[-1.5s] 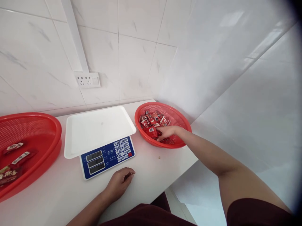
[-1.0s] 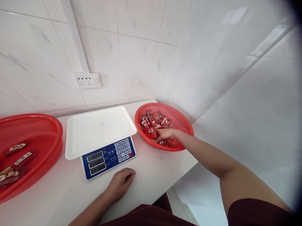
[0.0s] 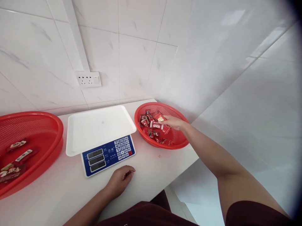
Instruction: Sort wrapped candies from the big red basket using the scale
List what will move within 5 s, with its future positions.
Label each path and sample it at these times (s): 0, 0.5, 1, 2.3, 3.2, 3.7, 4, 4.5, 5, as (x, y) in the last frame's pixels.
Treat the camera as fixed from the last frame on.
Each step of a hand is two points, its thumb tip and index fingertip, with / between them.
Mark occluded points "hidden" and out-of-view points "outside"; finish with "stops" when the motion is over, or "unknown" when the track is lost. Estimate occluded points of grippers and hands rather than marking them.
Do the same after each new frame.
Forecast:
red candy with yellow picture: (160, 119) (132, 124) (96, 132) stops
red candy with white print: (158, 127) (141, 125) (123, 122) (109, 124) stops
large red packet with barcode: hidden hidden hidden (147, 117) (119, 128) stops

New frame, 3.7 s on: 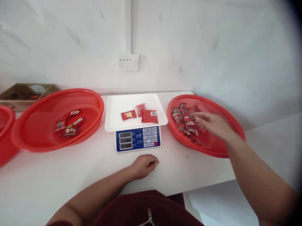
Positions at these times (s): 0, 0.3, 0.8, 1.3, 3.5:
right hand: (196, 118)/(193, 115) (188, 115)/(187, 107) (195, 127)/(193, 124) (194, 125)/(188, 113) (175, 104)/(174, 102)

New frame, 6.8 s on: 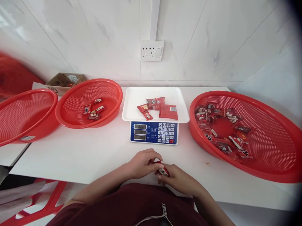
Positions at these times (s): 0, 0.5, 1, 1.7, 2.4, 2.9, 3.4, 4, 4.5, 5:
red candy with yellow picture: (143, 108) (143, 108) (143, 108) (143, 108) (143, 108) (146, 108) (148, 104) (143, 96) (144, 97) (147, 100)
dark brown and red candy: (152, 102) (152, 102) (152, 102) (152, 102) (152, 102) (152, 102) (152, 102) (144, 102) (145, 102) (148, 104)
dark red candy with white label: (159, 168) (163, 163) (163, 157) (162, 157) (163, 155) stops
left hand: (164, 167)/(163, 162) (159, 155)/(157, 159) (155, 120)/(152, 118) (169, 114)/(170, 107) (143, 109)/(145, 102) (151, 112)/(152, 106) (145, 110)/(149, 107) (145, 102)/(145, 97) (146, 103)/(146, 98) (148, 105)/(148, 101)
right hand: (158, 175)/(158, 181) (160, 164)/(160, 172) (166, 160)/(162, 165) (166, 159)/(160, 164) (165, 159)/(161, 165) (165, 159)/(160, 161) stops

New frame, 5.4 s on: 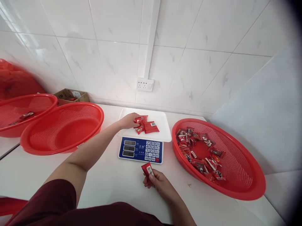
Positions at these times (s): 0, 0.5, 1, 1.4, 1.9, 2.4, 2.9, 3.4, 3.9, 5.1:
red candy with yellow picture: (138, 120) (138, 119) (115, 109) (75, 135) (75, 135) (75, 135) (75, 135) (75, 135) (75, 135) hidden
red candy with white print: (144, 119) (144, 119) (144, 119) (144, 119) (144, 119) (144, 119) (144, 119) (135, 109) hidden hidden
large red packet with barcode: (151, 127) (151, 127) (151, 127) (151, 127) (151, 127) (151, 127) (151, 127) (151, 127) (153, 127) (92, 121)
dark brown and red candy: (138, 123) (138, 122) (111, 109) (64, 134) (64, 134) (64, 134) (64, 134) (64, 134) (64, 134) hidden
small red candy: (140, 129) (140, 129) (140, 129) (140, 129) (137, 127) (79, 134) hidden hidden hidden hidden
dark red candy with white label: (148, 170) (148, 170) (148, 170) (147, 171) (148, 171) (146, 172) (147, 171) (147, 172) (147, 171) (159, 169)
left hand: (139, 125)/(140, 122) (139, 124)/(140, 120) (116, 112)/(115, 108) (111, 122)/(111, 118) (134, 127)/(137, 125) (107, 123)/(103, 118) (138, 118)/(136, 113) (132, 110)/(133, 102) (153, 127)/(149, 122) (146, 167)/(146, 170)
right hand: (149, 174)/(145, 176) (149, 174)/(145, 176) (149, 174)/(145, 178) (148, 175)/(144, 179) (149, 174)/(146, 178) (147, 175)/(144, 180) (148, 175)/(145, 179) (148, 175)/(144, 179) (149, 174)/(145, 179) (161, 172)/(157, 171)

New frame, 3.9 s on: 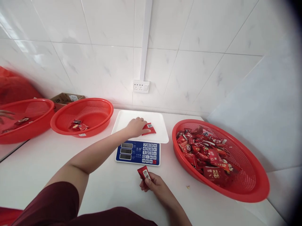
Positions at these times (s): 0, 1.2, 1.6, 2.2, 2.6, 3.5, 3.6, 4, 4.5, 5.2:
large red packet with barcode: (149, 129) (89, 125) stops
dark red candy with white label: (144, 174) (155, 171) (217, 161) hidden hidden hidden hidden hidden hidden hidden
yellow wrapped candy: hidden hidden hidden (229, 148) (229, 141) (217, 150) (219, 150) (215, 155) (232, 149) (177, 156)
bunch of red and maroon candies: hidden hidden hidden hidden hidden hidden hidden hidden (242, 154) (184, 158)
left hand: (149, 129)/(146, 124) (142, 170)/(143, 173) (153, 193)/(152, 198) (151, 192)/(152, 196) (150, 192)/(151, 196) (150, 192)/(152, 196) (150, 192)/(152, 195) (150, 192)/(152, 196) (151, 191)/(152, 196) (155, 154)/(160, 150)
right hand: (145, 177)/(142, 182) (157, 175)/(154, 173) (217, 162)/(220, 149) (218, 151)/(219, 146) (222, 142)/(222, 141) (212, 155)/(214, 145) (212, 150)/(216, 145) (211, 150)/(213, 148) (231, 144)/(235, 141) (181, 148)/(180, 143)

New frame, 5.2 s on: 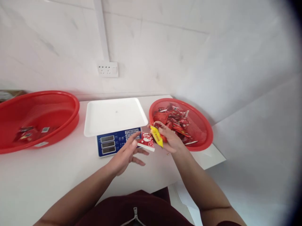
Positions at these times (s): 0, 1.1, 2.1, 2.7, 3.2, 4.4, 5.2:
yellow wrapped candy: (157, 136) (140, 152) (131, 144) (142, 149) (144, 151) (142, 147) (145, 149)
square red and white candy: (146, 141) (112, 118) (111, 122) (111, 122) (111, 122) hidden hidden
bunch of red and maroon candies: (162, 136) (144, 150) (145, 144) (156, 159) (152, 167) (154, 163) (157, 163)
left hand: (136, 141)/(141, 135) (115, 120)/(106, 107) (134, 149)/(135, 141) (134, 152)/(133, 145) (135, 143)/(135, 144) (132, 132)/(128, 112) (142, 129)/(137, 103)
right hand: (159, 128)/(157, 124) (142, 143)/(142, 141) (147, 138)/(146, 134) (151, 150)/(152, 150) (151, 158)/(152, 159) (150, 163)/(149, 158) (155, 160)/(156, 166)

